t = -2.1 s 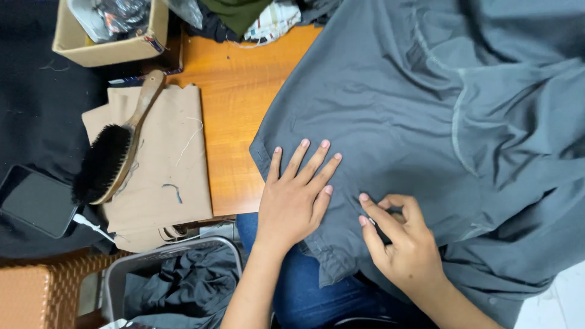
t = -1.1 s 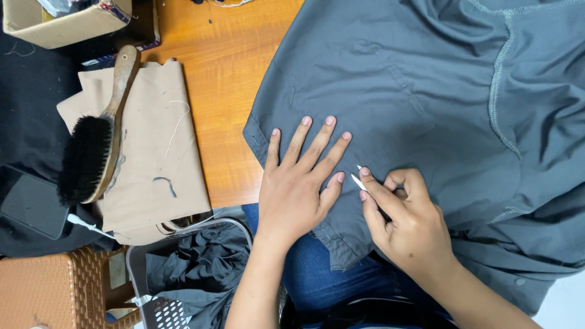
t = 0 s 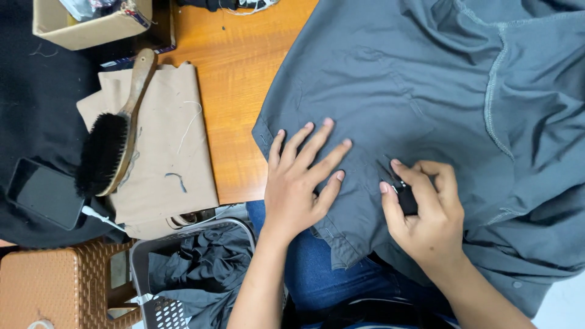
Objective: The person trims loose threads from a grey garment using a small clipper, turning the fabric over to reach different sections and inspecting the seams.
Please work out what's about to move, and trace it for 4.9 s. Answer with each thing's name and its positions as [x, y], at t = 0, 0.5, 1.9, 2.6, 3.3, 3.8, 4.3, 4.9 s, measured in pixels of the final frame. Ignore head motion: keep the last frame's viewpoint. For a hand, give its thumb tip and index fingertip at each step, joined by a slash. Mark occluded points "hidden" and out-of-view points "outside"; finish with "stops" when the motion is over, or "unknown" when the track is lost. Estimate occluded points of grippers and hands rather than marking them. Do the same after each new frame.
grey button-up shirt: [439, 133] [439, 133] [440, 134] [443, 132] [469, 140] [474, 139] [468, 142] [467, 142]
small black thread clipper: [400, 190] [415, 209] [362, 191] [398, 209] [460, 278] [435, 270] [393, 233] [392, 226]
left hand: [342, 171]/[348, 145] [347, 170]/[347, 173] [341, 173]/[347, 169] [342, 176]/[347, 170] [360, 206]/[359, 207] stops
right hand: [389, 181]/[397, 166] [398, 202]/[407, 184] [359, 196]/[357, 185] [376, 197]/[376, 186] [445, 273]/[457, 256] [413, 254]/[416, 242] [382, 223]/[378, 218] [383, 220]/[379, 217]

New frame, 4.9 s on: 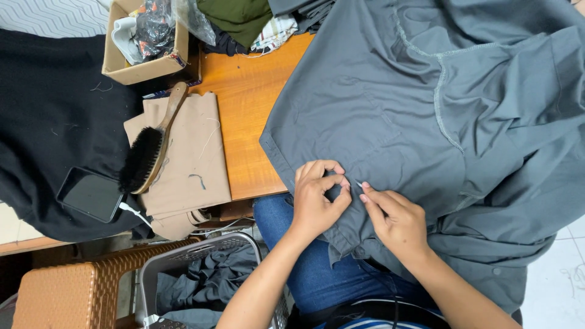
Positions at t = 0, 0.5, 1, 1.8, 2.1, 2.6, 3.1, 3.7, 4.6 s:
small black thread clipper: [373, 199] [389, 210] [377, 209] [375, 208] [417, 235] [514, 268] [512, 270] [502, 272] [499, 266]
left hand: [347, 188]/[346, 188] [348, 185]/[349, 183] [351, 187]/[348, 187] [351, 190]/[348, 190] [297, 163]/[302, 163] [379, 167]/[382, 171] [389, 186]/[389, 184] [326, 164]/[331, 146] [299, 130]/[288, 120]
right hand: [365, 195]/[362, 192] [375, 202]/[377, 197] [367, 203]/[367, 197] [366, 200]/[362, 196] [405, 231]/[418, 220] [512, 256]/[524, 256] [508, 259]/[518, 257] [497, 256]/[507, 254] [492, 254]/[503, 248]

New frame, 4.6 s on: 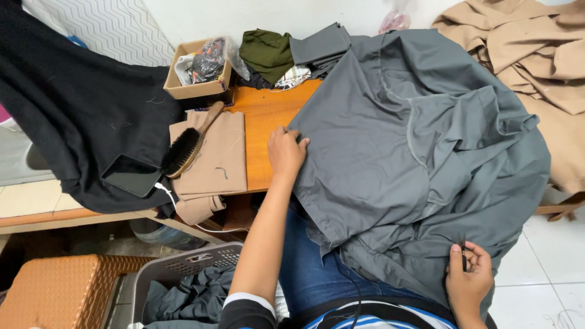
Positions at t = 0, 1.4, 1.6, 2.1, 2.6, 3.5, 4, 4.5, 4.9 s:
small black thread clipper: [463, 259] [461, 257] [461, 256] [460, 257] [460, 257] [469, 264] [452, 214] [468, 225] [459, 251]
left hand: [307, 140]/[299, 132] [295, 194]/[292, 204] [282, 200]/[281, 210] [245, 174]/[190, 176] [358, 183]/[358, 186] [354, 187]/[350, 170] [392, 178]/[386, 154] [356, 161]/[340, 135] [291, 151]/[287, 121]
right hand: [457, 247]/[466, 244] [456, 247]/[465, 245] [455, 247]/[464, 244] [454, 247]/[463, 245] [453, 247]/[462, 245] [458, 249]/[459, 254] [441, 200]/[452, 215] [459, 205]/[468, 225] [448, 234]/[455, 251]

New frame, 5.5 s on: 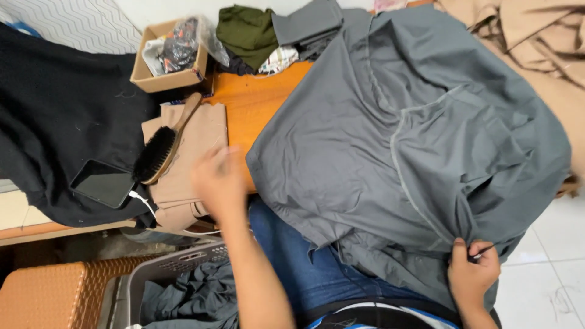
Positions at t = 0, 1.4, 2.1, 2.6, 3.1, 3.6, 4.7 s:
grey button-up shirt: [411, 151] [412, 154] [414, 156] [416, 155] [418, 158] [417, 160] [418, 163]
small black thread clipper: [477, 254] [481, 245] [478, 245] [486, 247] [439, 240] [443, 242] [459, 237]
left hand: [238, 156]/[233, 158] [345, 213]/[365, 202] [363, 230]/[371, 217] [380, 242]/[384, 214] [376, 240]/[385, 217] [378, 242]/[379, 212] [388, 244]/[393, 219]
right hand: [462, 241]/[471, 257] [464, 236]/[473, 246] [462, 236]/[472, 248] [504, 242]/[490, 234] [429, 239]/[435, 225] [432, 237]/[433, 227] [442, 231]/[449, 216]

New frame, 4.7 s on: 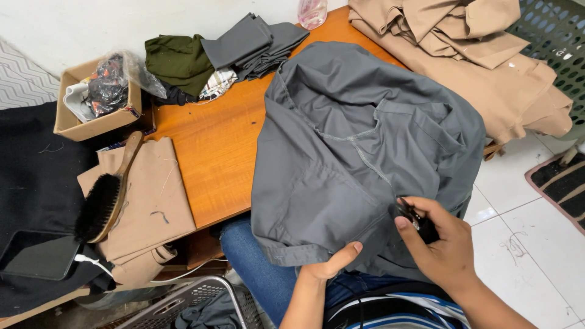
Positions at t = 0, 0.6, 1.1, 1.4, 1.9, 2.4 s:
grey button-up shirt: [366, 160] [365, 161] [357, 165] [356, 172] [356, 165] [349, 118]
small black thread clipper: [416, 220] [435, 200] [483, 209] [486, 183] [510, 116] outside
left hand: [358, 243]/[357, 217] [350, 246]/[347, 227] [246, 230]/[259, 217] [240, 232]/[250, 228] [192, 225]/[228, 208] [199, 52]/[212, 64]
right hand: [401, 219]/[403, 203] [416, 188]/[417, 195] [466, 192]/[478, 210] [467, 169]/[486, 186] [473, 114]/[496, 123] outside

